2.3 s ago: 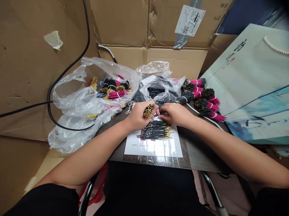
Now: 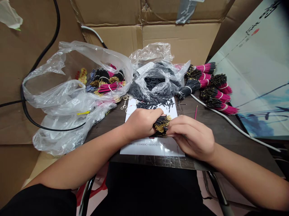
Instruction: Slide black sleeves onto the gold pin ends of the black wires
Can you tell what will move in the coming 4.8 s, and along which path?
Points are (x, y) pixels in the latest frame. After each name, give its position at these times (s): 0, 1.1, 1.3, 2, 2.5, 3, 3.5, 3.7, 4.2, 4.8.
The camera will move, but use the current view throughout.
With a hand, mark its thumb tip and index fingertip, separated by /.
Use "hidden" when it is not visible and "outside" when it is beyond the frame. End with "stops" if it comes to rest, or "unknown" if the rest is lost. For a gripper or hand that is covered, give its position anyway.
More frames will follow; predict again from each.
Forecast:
left hand: (163, 122)/(161, 118) (162, 122)/(158, 118) (162, 120)/(157, 117) (158, 121)/(159, 117) (163, 130)/(167, 126) (165, 129)/(165, 123) (168, 130)/(164, 122) (167, 128)/(164, 121) (167, 127)/(162, 121) (164, 125)/(166, 122)
right hand: (172, 134)/(167, 134) (170, 130)/(166, 126) (170, 130)/(166, 127) (173, 132)/(164, 126) (178, 130)/(181, 126) (174, 130)/(177, 126) (171, 132)/(172, 130) (171, 133)/(172, 129) (169, 136)/(166, 130) (172, 124)/(170, 120)

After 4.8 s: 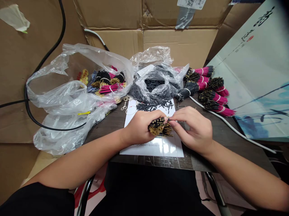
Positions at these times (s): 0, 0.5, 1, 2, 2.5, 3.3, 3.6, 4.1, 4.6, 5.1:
bundle of black wires with gold pins: (156, 126) (160, 127) (161, 127) (156, 125) (160, 127) (161, 126) (160, 124) (154, 118) stops
left hand: (163, 125)/(166, 122) (166, 129)/(166, 124) (164, 129)/(164, 123) (166, 124)/(166, 123) (165, 128)/(167, 124) (162, 127)/(163, 122) (163, 127)/(163, 127) (175, 127)/(160, 131) (173, 125)/(161, 129) (171, 128)/(164, 131)
right hand: (171, 124)/(169, 121) (175, 132)/(173, 128) (172, 131)/(170, 127) (172, 124)/(170, 119) (177, 129)/(177, 125) (173, 130)/(171, 127) (168, 134)/(168, 121) (157, 134)/(155, 128) (154, 136)/(157, 130) (155, 134)/(155, 135)

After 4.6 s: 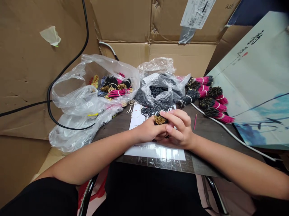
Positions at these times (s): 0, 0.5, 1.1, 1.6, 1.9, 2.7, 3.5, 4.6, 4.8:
bundle of black wires with gold pins: (159, 121) (160, 122) (161, 123) (153, 115) (159, 127) (161, 126) (161, 126) (165, 130) (165, 130)
left hand: (177, 128)/(166, 131) (175, 130)/(168, 133) (176, 130)/(171, 134) (162, 114)/(158, 116) (165, 126)/(164, 126) (169, 126)/(165, 122) (166, 125)/(167, 123) (170, 132)/(169, 128) (170, 133)/(168, 127)
right hand: (159, 138)/(163, 131) (160, 136)/(161, 135) (161, 138)/(159, 139) (164, 113)/(161, 110) (161, 112)/(161, 112) (172, 122)/(170, 123) (173, 124)/(171, 123) (180, 133)/(175, 134) (180, 132)/(175, 132)

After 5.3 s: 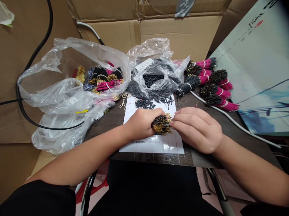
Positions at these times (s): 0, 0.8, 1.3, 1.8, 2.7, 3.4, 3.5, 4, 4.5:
bundle of black wires with gold pins: (160, 124) (160, 124) (160, 123) (161, 121) (156, 116) (153, 116) (153, 115) (150, 112) (141, 102)
left hand: (161, 125)/(163, 120) (162, 126)/(163, 122) (161, 125)/(161, 122) (178, 133)/(168, 138) (174, 120)/(167, 131) (172, 120)/(167, 132) (171, 118)/(167, 130) (163, 112)/(154, 118) (152, 102)/(146, 104)
right hand: (176, 130)/(170, 128) (178, 129)/(171, 125) (176, 128)/(169, 124) (174, 120)/(170, 115) (162, 150)/(170, 115) (158, 138)/(169, 127) (160, 137)/(171, 125) (170, 114)/(170, 93) (153, 107)/(149, 106)

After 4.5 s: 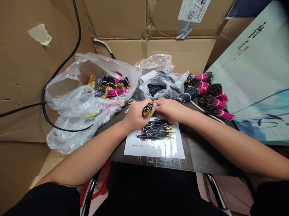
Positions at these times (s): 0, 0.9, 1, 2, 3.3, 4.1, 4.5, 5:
bundle of black wires with gold pins: (148, 109) (156, 119) (156, 121) (159, 125) (163, 126) (163, 127) (163, 128) (160, 126)
left hand: (157, 110)/(151, 111) (164, 120)/(161, 117) (166, 124)/(163, 119) (163, 125)/(166, 122) (161, 125)/(164, 120) (161, 125)/(162, 121) (164, 128)/(165, 123) (163, 126)/(167, 122)
right hand: (157, 113)/(153, 112) (170, 116)/(168, 116) (171, 119)/(168, 119) (172, 123)/(168, 118) (172, 131)/(171, 127) (171, 133)/(168, 129) (170, 136)/(167, 127) (173, 123)/(171, 121)

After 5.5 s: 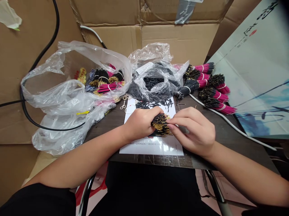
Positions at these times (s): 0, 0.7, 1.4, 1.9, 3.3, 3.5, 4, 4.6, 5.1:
left hand: (160, 122)/(162, 117) (160, 123)/(162, 118) (162, 123)/(164, 120) (166, 130)/(166, 123) (176, 130)/(167, 138) (176, 128)/(164, 138) (175, 126)/(168, 135) (176, 126)/(166, 137) (177, 125)/(162, 135)
right hand: (171, 127)/(168, 123) (170, 128)/(165, 124) (170, 123)/(168, 117) (171, 131)/(170, 128) (155, 150)/(172, 130) (154, 145)/(167, 134) (154, 142)/(166, 130) (156, 142)/(171, 131) (157, 141)/(168, 132)

